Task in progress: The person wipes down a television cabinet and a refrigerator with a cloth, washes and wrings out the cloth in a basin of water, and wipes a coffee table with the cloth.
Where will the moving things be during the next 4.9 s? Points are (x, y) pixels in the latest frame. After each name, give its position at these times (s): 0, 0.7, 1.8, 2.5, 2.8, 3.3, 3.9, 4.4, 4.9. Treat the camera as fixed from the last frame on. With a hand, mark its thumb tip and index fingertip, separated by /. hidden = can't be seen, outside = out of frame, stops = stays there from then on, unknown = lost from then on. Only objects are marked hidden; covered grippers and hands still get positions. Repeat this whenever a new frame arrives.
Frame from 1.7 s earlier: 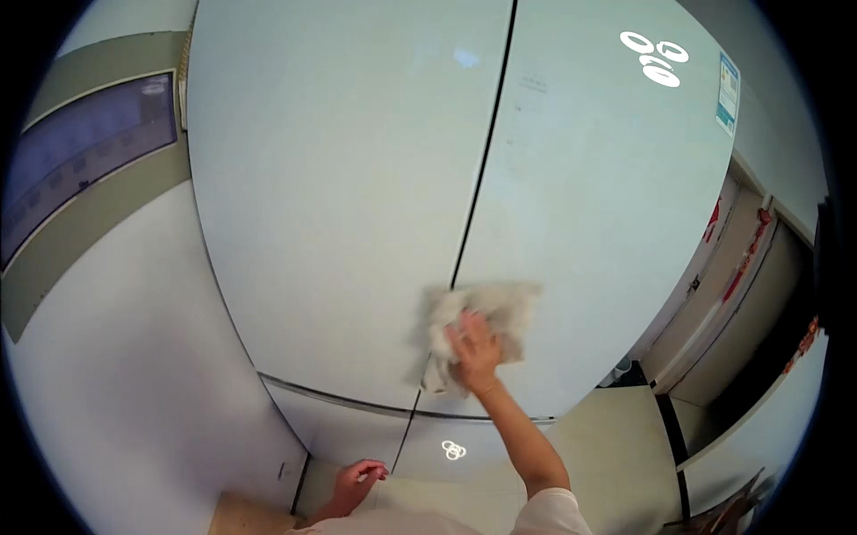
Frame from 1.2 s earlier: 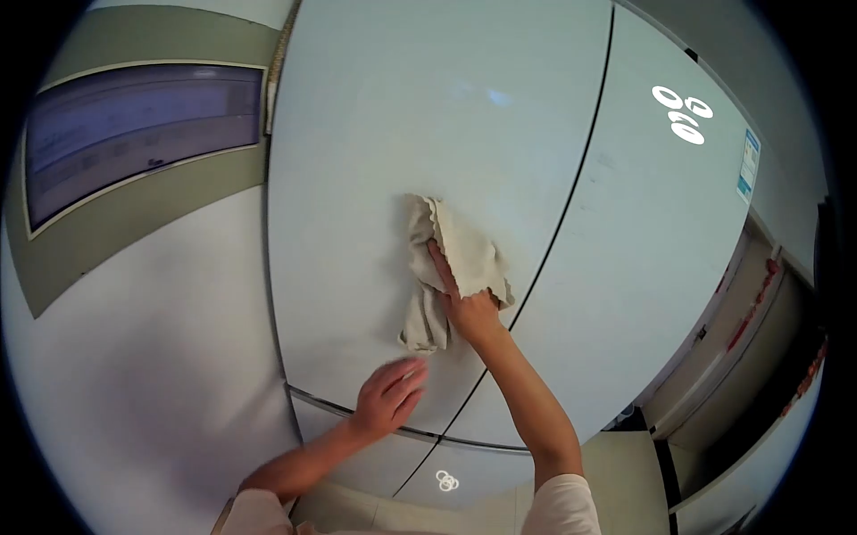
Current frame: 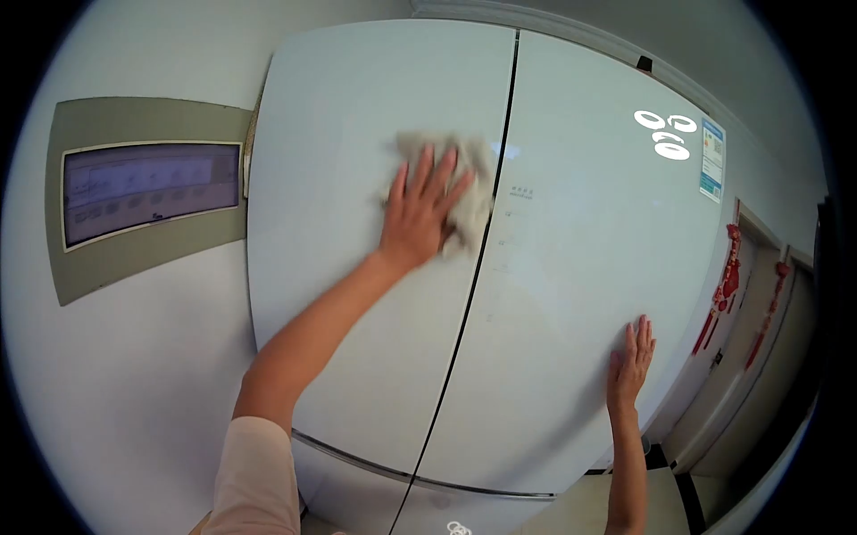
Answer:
beige cleaning cloth: (445, 187) (484, 62) (331, 134) (277, 342) (279, 265) (279, 377) (276, 349) (329, 434) (294, 405)
left hand: (452, 214)/(471, 172) (489, 87)/(504, 46) (330, 158)/(337, 119) (293, 363)/(278, 339) (288, 286)/(280, 253) (295, 394)/(279, 376) (292, 364)/(276, 344) (357, 446)/(327, 433) (316, 416)/(287, 407)
right hand: (619, 351)/(629, 325) (619, 349)/(630, 325) (619, 347)/(631, 323) (618, 348)/(630, 323) (614, 347)/(627, 322) (603, 349)/(619, 321) (517, 483)/(527, 468) outside outside

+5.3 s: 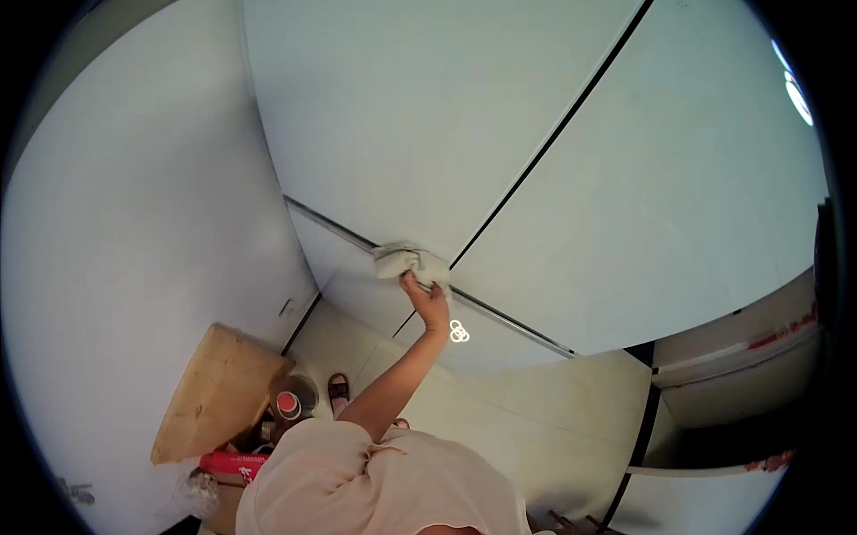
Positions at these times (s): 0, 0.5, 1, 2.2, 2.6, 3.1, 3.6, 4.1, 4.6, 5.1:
beige cleaning cloth: (414, 266) (345, 235) (333, 234) (524, 344) (574, 381) (526, 394) (499, 393) (524, 373) (526, 358) (516, 350)
left hand: (436, 283)/(413, 266) (357, 241)/(335, 233) (340, 245)/(330, 225) (525, 336)/(523, 331) (567, 383)/(572, 379) (510, 372)/(520, 374) (473, 365)/(486, 370) (506, 350)/(512, 353) (513, 350)/(517, 349) (498, 343)/(503, 339)
right hand: (467, 461)/(467, 457) (474, 463)/(472, 460) (415, 467)/(416, 466) (423, 518)/(419, 518) (452, 523)/(449, 521) (554, 430)/(552, 424) (543, 413)/(535, 419) (576, 372)/(569, 375) (547, 355)/(561, 344) (537, 359)/(554, 342)

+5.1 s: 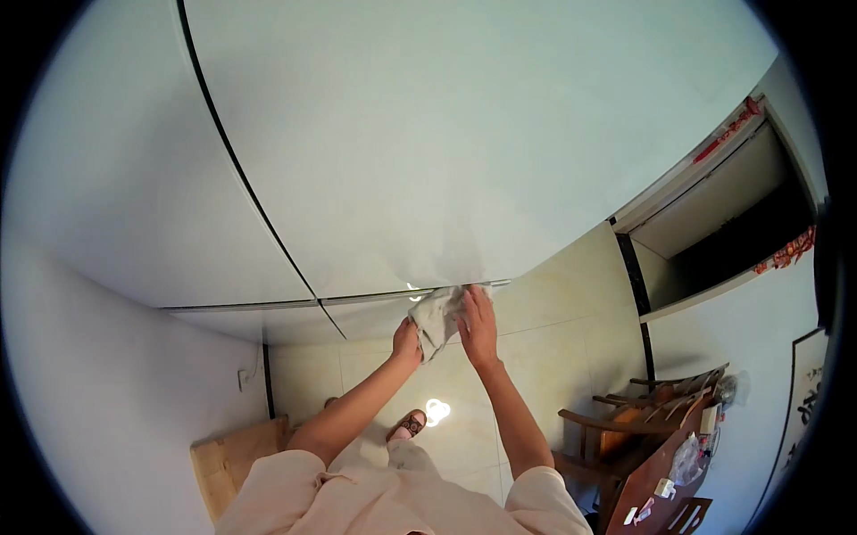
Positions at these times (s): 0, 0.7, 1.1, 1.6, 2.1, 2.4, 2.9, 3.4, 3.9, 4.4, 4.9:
beige cleaning cloth: (438, 317) (439, 341) (437, 333) (432, 342) (440, 319) (420, 323) (328, 339) (316, 353) (330, 371) (240, 380) (191, 328)
left hand: (418, 317)/(423, 309) (415, 327)/(424, 320) (419, 318)/(426, 309) (407, 322)/(421, 319) (424, 317)/(429, 311) (407, 327)/(411, 321) (318, 346)/(321, 335) (313, 363)/(318, 353) (279, 377)/(278, 362) (227, 367)/(231, 365) (174, 322)/(176, 318)
right hand: (462, 318)/(468, 294) (464, 337)/(461, 338) (482, 305)/(482, 296) (475, 332)/(473, 323) (468, 306)/(471, 284) (438, 305)/(440, 280) (340, 312)/(333, 291) (319, 344)/(311, 333) (357, 346)/(344, 337) (329, 370)/(325, 363) (328, 392)/(325, 389)

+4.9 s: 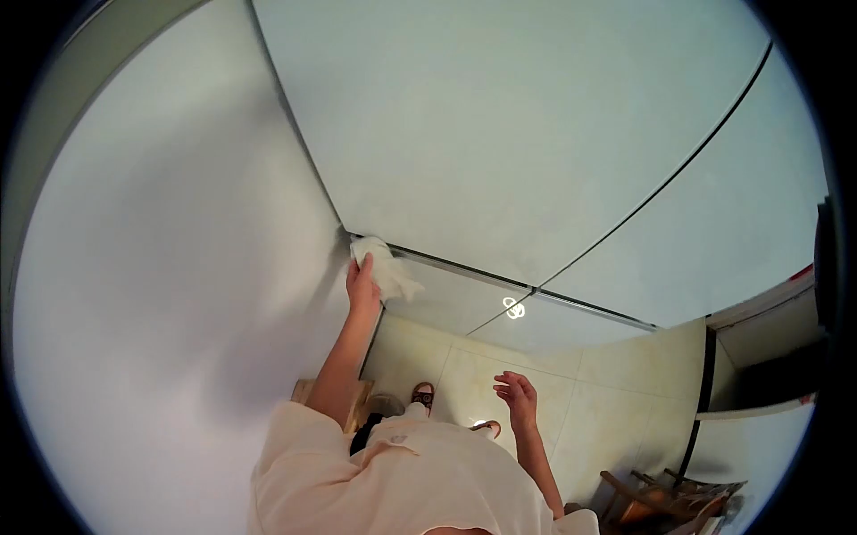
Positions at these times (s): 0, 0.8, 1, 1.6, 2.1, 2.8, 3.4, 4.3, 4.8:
beige cleaning cloth: (383, 270) (450, 334) (468, 343) (498, 322) (498, 292) (502, 286) (498, 281) (378, 246) (416, 262)
left hand: (367, 256)/(366, 253) (427, 312)/(441, 308) (451, 341)/(455, 336) (472, 325)/(477, 313) (482, 283)/(479, 277) (492, 292)/(486, 284) (487, 305)/(487, 294) (389, 334)/(389, 327) (401, 294)/(400, 287)
right hand: (512, 378)/(506, 374) (464, 358)/(456, 355) (483, 348)/(477, 348) (520, 312)/(516, 324) (507, 324)/(512, 306) (493, 306)/(507, 285) (496, 294)/(510, 277) (395, 251)/(390, 233) (429, 273)/(433, 252)

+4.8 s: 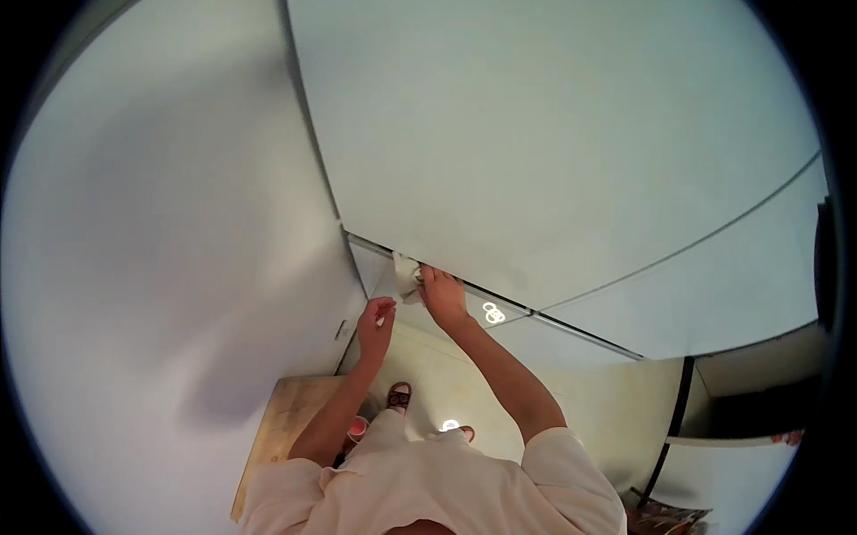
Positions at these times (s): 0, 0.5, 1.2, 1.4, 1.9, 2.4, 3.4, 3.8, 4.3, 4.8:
beige cleaning cloth: (408, 278) (495, 306) (494, 347) (491, 366) (530, 395) (533, 399) (561, 345) (585, 357) (600, 363) (522, 339)
left hand: (391, 309)/(390, 302) (487, 307)/(494, 312) (475, 354)/(483, 332) (474, 363)/(481, 346) (516, 410)/(517, 383) (520, 392)/(519, 387) (567, 346)/(572, 348) (587, 358)/(596, 359) (599, 370)/(607, 369) (521, 339)/(522, 339)
right hand: (421, 290)/(427, 270) (501, 321)/(511, 300) (536, 371)/(530, 359) (512, 374)/(509, 363) (543, 402)/(538, 399) (618, 388)/(629, 377) (614, 360)/(626, 351) (615, 362)/(627, 351) (614, 366)/(621, 352) (592, 370)/(607, 363)

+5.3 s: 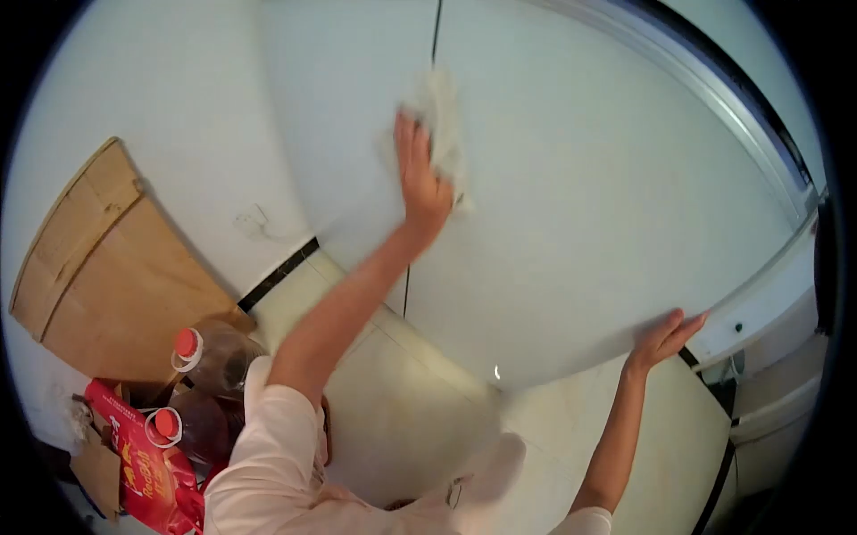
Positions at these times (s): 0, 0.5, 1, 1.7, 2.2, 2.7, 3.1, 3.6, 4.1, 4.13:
beige cleaning cloth: (431, 140) (487, 283) (525, 291) (421, 272) (486, 267) (413, 321) (534, 300) (471, 367) (645, 302) (642, 302)
left hand: (436, 164)/(427, 125) (483, 295)/(481, 293) (505, 298)/(516, 266) (368, 169)/(342, 153) (371, 178)/(344, 156) (373, 178)/(346, 157) (335, 176)/(330, 164) (352, 184)/(335, 175) stops
right hand: (681, 312)/(704, 306) (682, 310)/(706, 303) (484, 331)/(513, 295) (416, 289)/(410, 270) (489, 286)/(479, 272) (405, 333)/(404, 323) (535, 320)/(538, 309) (462, 379)/(459, 367) (618, 324)/(631, 311) (608, 325)/(621, 314)

